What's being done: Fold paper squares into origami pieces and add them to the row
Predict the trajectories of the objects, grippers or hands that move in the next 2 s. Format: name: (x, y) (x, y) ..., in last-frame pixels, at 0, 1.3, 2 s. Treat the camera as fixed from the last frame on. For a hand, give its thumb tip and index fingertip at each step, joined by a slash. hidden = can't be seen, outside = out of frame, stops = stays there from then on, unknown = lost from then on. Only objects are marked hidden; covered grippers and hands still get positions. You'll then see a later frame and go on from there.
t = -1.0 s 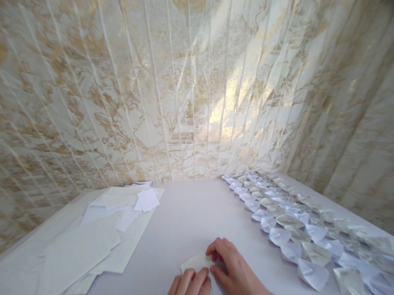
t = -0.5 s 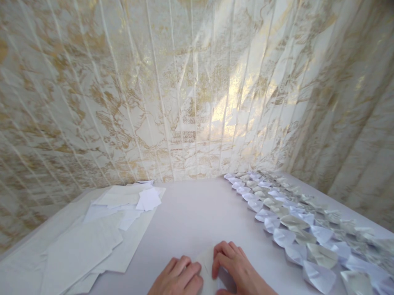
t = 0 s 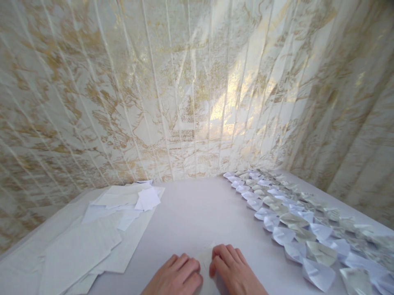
right hand: (213, 279)/(211, 276) (218, 283)/(210, 287) (229, 287)/(210, 286)

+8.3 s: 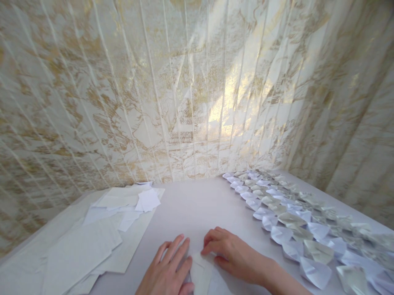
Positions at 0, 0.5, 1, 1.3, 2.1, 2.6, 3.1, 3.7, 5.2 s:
off-white folded origami paper: (201, 274) (204, 270) (202, 269) (202, 272) (200, 272) (196, 274) (194, 273) (202, 270) (202, 258)
right hand: (220, 259)/(200, 260) (218, 270)/(203, 263) (213, 272)/(204, 265) (208, 265)/(210, 273) (206, 277)/(207, 275) (204, 265)/(203, 266) (201, 271)/(199, 261) (227, 260)/(214, 250) (211, 269)/(207, 276)

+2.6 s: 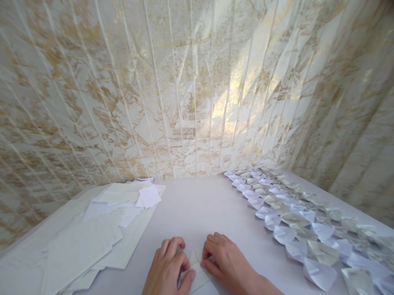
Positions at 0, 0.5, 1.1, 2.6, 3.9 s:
off-white folded origami paper: (197, 271) (194, 270) (202, 267) (203, 255) (200, 255)
left hand: (185, 271)/(186, 275) (180, 273)/(185, 267) (179, 273)/(195, 242) (189, 264)/(192, 272) (189, 255)/(192, 254)
right hand: (205, 262)/(204, 264) (202, 269)/(199, 258) (228, 258)/(215, 248) (212, 267)/(208, 273) (215, 260)/(205, 257)

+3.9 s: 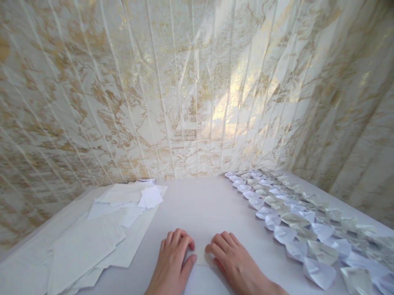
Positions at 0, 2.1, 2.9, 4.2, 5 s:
off-white folded origami paper: (202, 255) (207, 256) (200, 254) (206, 250) (212, 252)
left hand: (191, 254)/(194, 254) (174, 275)/(193, 259) (190, 255)/(192, 259) (205, 251)/(205, 236) (207, 247)/(202, 233)
right hand: (217, 259)/(207, 257) (224, 272)/(222, 272) (212, 262)/(207, 259) (210, 247)/(200, 241) (212, 244)/(198, 241)

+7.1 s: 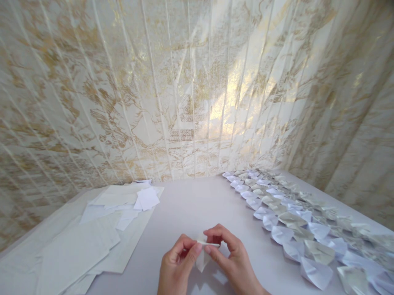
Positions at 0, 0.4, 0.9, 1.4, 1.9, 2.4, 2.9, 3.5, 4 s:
off-white folded origami paper: (204, 252) (201, 258) (204, 256) (208, 250) (206, 239) (210, 249) (209, 242) (205, 234) (207, 242)
left hand: (200, 242)/(199, 258) (200, 244)/(195, 254) (202, 244)/(199, 251) (203, 247)/(200, 256) (200, 238)/(198, 250) (203, 241)/(202, 255) (201, 241)/(205, 239) (196, 235)/(203, 236) (202, 240)/(204, 246)
right hand: (204, 244)/(203, 242) (204, 245)/(205, 255) (204, 241)/(206, 250) (206, 236)/(209, 245) (207, 258)/(199, 251) (205, 249)/(204, 243) (206, 247)/(207, 253) (207, 252)/(197, 242) (211, 230)/(211, 243)

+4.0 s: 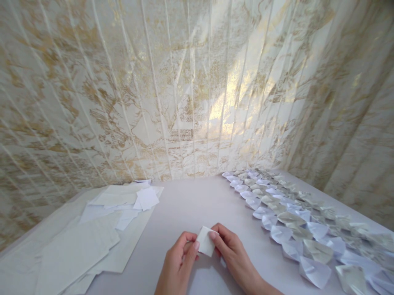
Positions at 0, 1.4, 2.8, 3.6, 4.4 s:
off-white folded origami paper: (207, 241) (216, 252) (200, 243) (197, 265) (196, 263)
left hand: (201, 240)/(203, 245) (208, 247)/(207, 273) (195, 232)/(193, 250) unknown
right hand: (210, 230)/(211, 242) (215, 224)/(214, 244) (202, 237)/(208, 260) (216, 268)/(199, 263) (206, 251)/(205, 257)

